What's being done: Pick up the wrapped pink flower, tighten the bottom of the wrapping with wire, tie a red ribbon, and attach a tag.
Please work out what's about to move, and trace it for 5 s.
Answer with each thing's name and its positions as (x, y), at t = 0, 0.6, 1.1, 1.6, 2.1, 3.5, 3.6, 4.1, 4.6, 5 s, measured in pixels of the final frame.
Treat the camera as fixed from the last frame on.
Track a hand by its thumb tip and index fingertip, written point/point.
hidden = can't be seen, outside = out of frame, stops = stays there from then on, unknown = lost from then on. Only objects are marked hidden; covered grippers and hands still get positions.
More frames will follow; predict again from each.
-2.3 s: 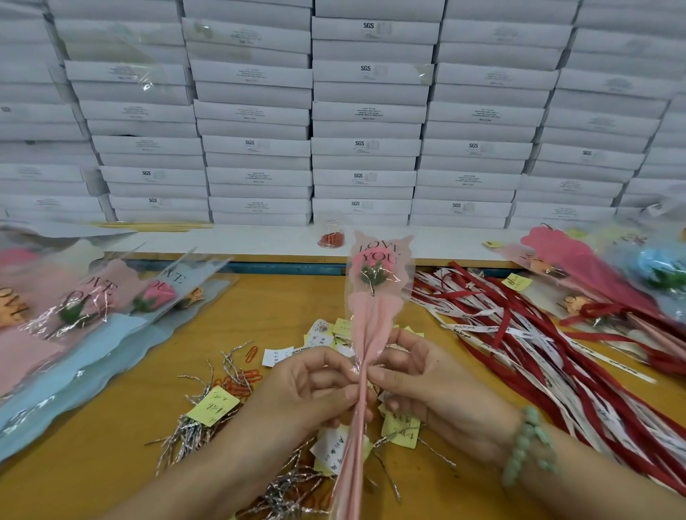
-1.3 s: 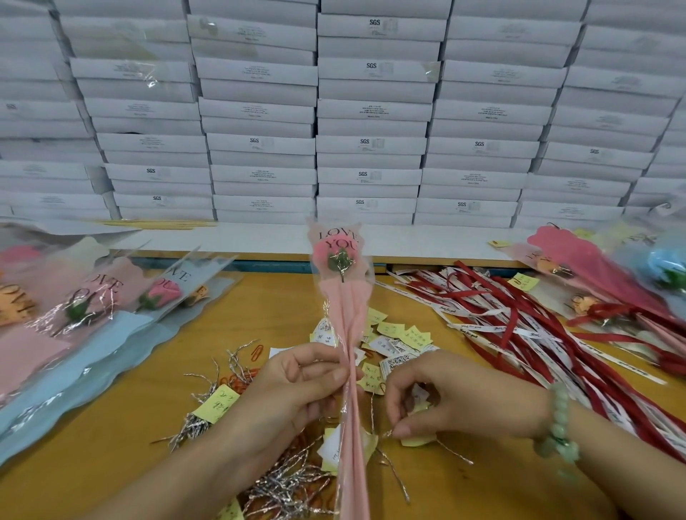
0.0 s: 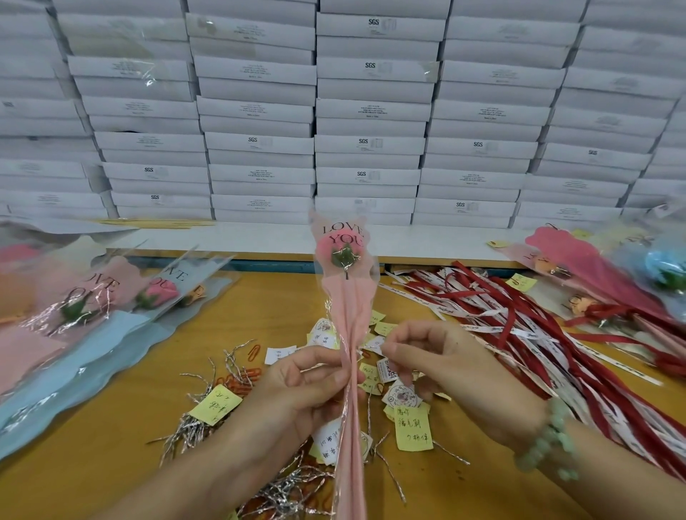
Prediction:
wrapped pink flower: (350, 339) (356, 342) (360, 342) (362, 344) (370, 344) (363, 347) (362, 348) (365, 352) (361, 351) (358, 351)
silver twist-tie wire: (382, 346) (350, 373) (356, 372) (362, 376) (366, 374) (358, 376) stops
left hand: (352, 386)/(359, 368) (360, 387)/(363, 369) (360, 395)/(364, 376) (360, 399)/(361, 380) (366, 395)/(366, 371) (352, 395)/(369, 393) (353, 401)/(370, 398) (360, 401)/(360, 381) (355, 385)/(356, 377) (372, 392)/(352, 373)
right hand: (377, 351)/(381, 361) (354, 369)/(361, 380) (355, 372)/(367, 378) (356, 380)/(348, 373) (365, 382)/(360, 375) (364, 382)/(353, 372) (363, 385)/(353, 372) (362, 388)/(353, 377) (358, 383)/(356, 385) (358, 381)/(360, 392)

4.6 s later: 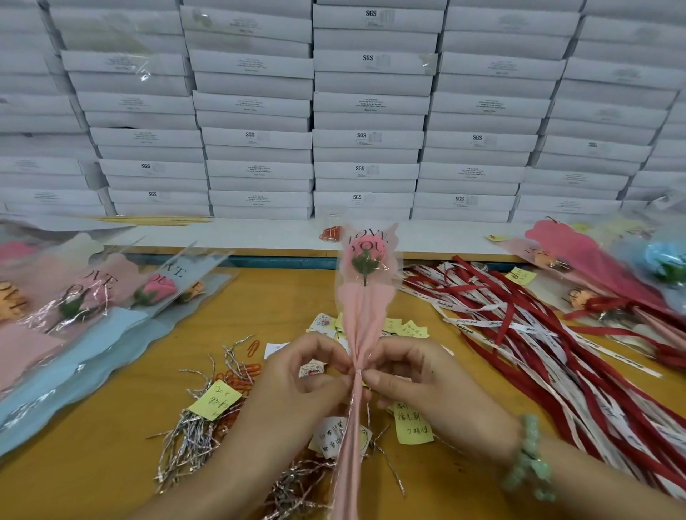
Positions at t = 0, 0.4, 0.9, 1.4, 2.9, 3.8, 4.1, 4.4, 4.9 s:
wrapped pink flower: (360, 345) (357, 345) (357, 345) (348, 346) (348, 345) (343, 346) (352, 345) (352, 345) (339, 343)
left hand: (354, 379)/(355, 371) (372, 385)/(351, 367) (368, 392)/(342, 354) (360, 385)/(336, 354) (365, 390)/(337, 354) (360, 387)/(333, 352) (367, 395)/(337, 353) (380, 398)/(341, 350) (357, 382)/(326, 340)
right hand: (357, 377)/(355, 379) (357, 375)/(360, 385) (358, 374)/(352, 394) (357, 384)/(360, 388) (362, 376)/(363, 388) (361, 382)/(351, 382) (361, 378)/(358, 394) (354, 383)/(346, 392) (346, 394)/(336, 400)

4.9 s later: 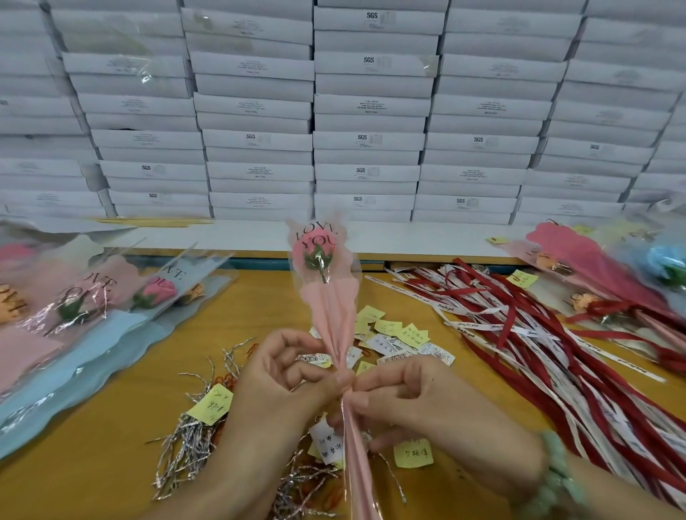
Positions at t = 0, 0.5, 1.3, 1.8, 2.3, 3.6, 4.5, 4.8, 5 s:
wrapped pink flower: (339, 347) (349, 348) (355, 344) (355, 345) (358, 343) (363, 376) (354, 422) stops
silver twist-tie wire: (347, 385) (351, 377) (355, 372) (355, 372) (359, 368) hidden (357, 414) stops
red ribbon: hidden hidden (516, 343) (532, 330) (495, 344) (342, 352) (389, 397) (363, 367) (349, 352)
left hand: (357, 387)/(325, 344) (377, 399)/(337, 347) (380, 410)/(343, 339) (372, 409)/(344, 342) (380, 411)/(344, 336) (287, 298)/(321, 293) (349, 376)/(337, 318) (383, 403)/(382, 355) (369, 381)/(376, 368)
right hand: (346, 399)/(335, 405) (350, 398)/(340, 397) (504, 316)/(514, 309) (546, 259)/(544, 255) (449, 284)/(435, 283) (358, 382)/(363, 402) (401, 296)/(414, 342) (405, 277)/(353, 297) (417, 282)/(372, 236)

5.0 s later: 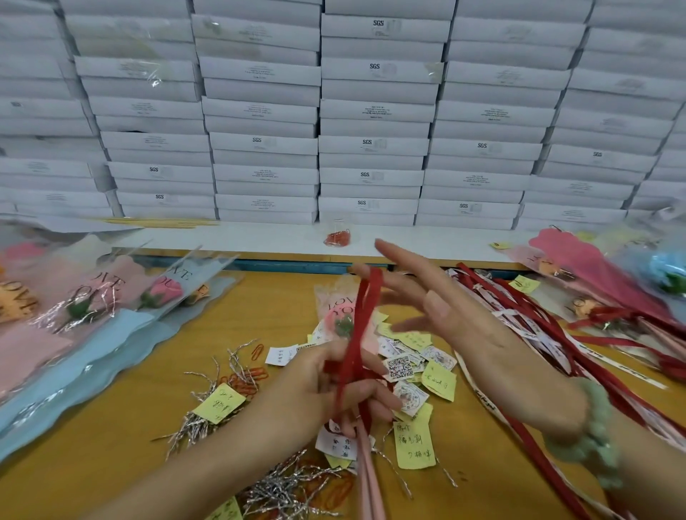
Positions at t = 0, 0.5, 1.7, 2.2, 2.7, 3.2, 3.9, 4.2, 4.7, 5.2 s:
red ribbon: (354, 354) (356, 363) (352, 366) (357, 376) (360, 383) (362, 384) (355, 395) (362, 398) (364, 403) (367, 402)
left hand: (373, 383)/(380, 370) (368, 368)/(361, 309) (357, 374)/(351, 353) (368, 385)/(357, 362) (374, 398)/(363, 377) (374, 400)/(366, 373) (349, 397)/(351, 384) (355, 401)/(345, 386) (307, 406)/(290, 401) (241, 299)/(239, 297)
right hand: (422, 286)/(378, 240) (371, 384)/(357, 317) (365, 412)/(370, 361) (349, 405)/(358, 353) (359, 393)/(346, 351) (361, 391)/(345, 355) (366, 397)/(366, 377) (400, 399)/(399, 381) (469, 383)/(470, 381) (468, 383)/(469, 380)

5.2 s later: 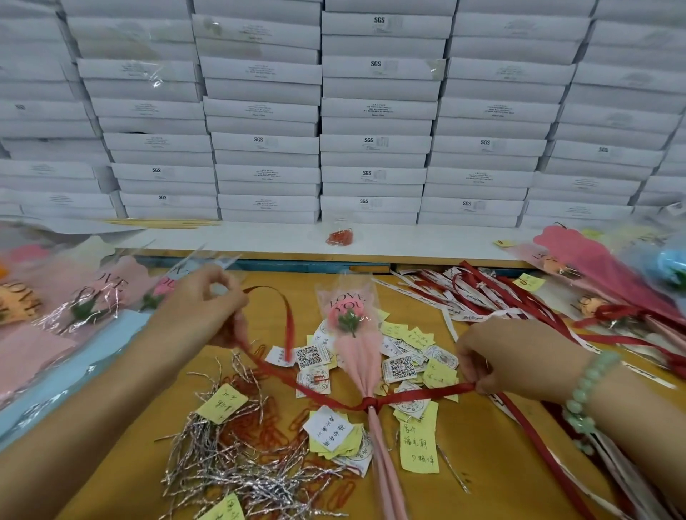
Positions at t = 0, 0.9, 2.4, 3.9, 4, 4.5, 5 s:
red ribbon: (370, 402) (366, 402) (369, 382) stops
left hand: (243, 300)/(241, 297) (342, 396)/(306, 400) (392, 396)/(377, 402) (381, 413)/(383, 401) (392, 418)/(381, 410) (383, 381)/(385, 403) (372, 359)/(360, 388)
right hand: (472, 383)/(472, 380) (374, 387)/(368, 383) (383, 356)/(375, 357) (375, 392)/(383, 382) (374, 385)/(382, 372) (385, 354)/(376, 355) (382, 376)/(383, 380)

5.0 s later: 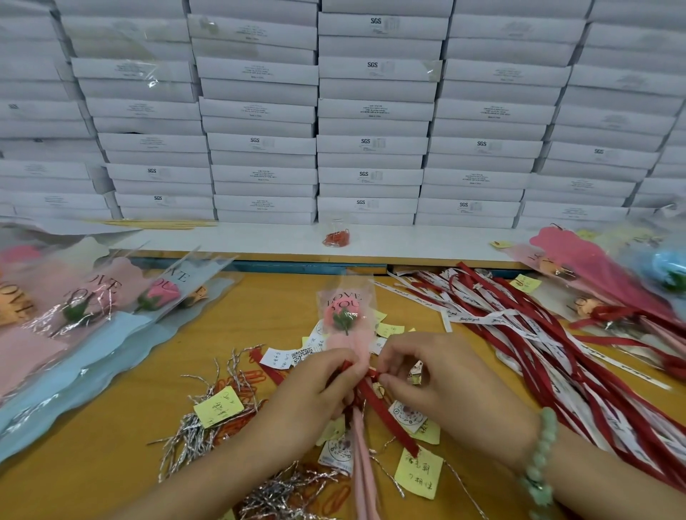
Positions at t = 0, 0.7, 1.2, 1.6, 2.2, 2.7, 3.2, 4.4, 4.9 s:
wrapped pink flower: (355, 359) (355, 359) (355, 359) (355, 359) (355, 359) (355, 359) (355, 359) (367, 417) (368, 423)
red ribbon: (363, 384) (365, 389) (374, 389) (370, 391) (381, 396) (387, 400) (383, 401) (364, 487) (364, 487)
left hand: (368, 361)/(356, 391) (369, 382)/(369, 371) (372, 389)/(372, 385) (362, 387)/(365, 385) (369, 407)/(363, 404) (343, 419)/(348, 423) (376, 421)/(364, 394) (373, 390)/(355, 437) (372, 389)/(358, 437)
right hand: (378, 379)/(379, 382) (364, 399)/(377, 404) (367, 386)/(366, 366) (368, 400)/(369, 381) (395, 383)/(394, 369) (416, 386)/(411, 373) (425, 336)/(424, 332) (403, 335)/(414, 334) (407, 352)/(415, 337)

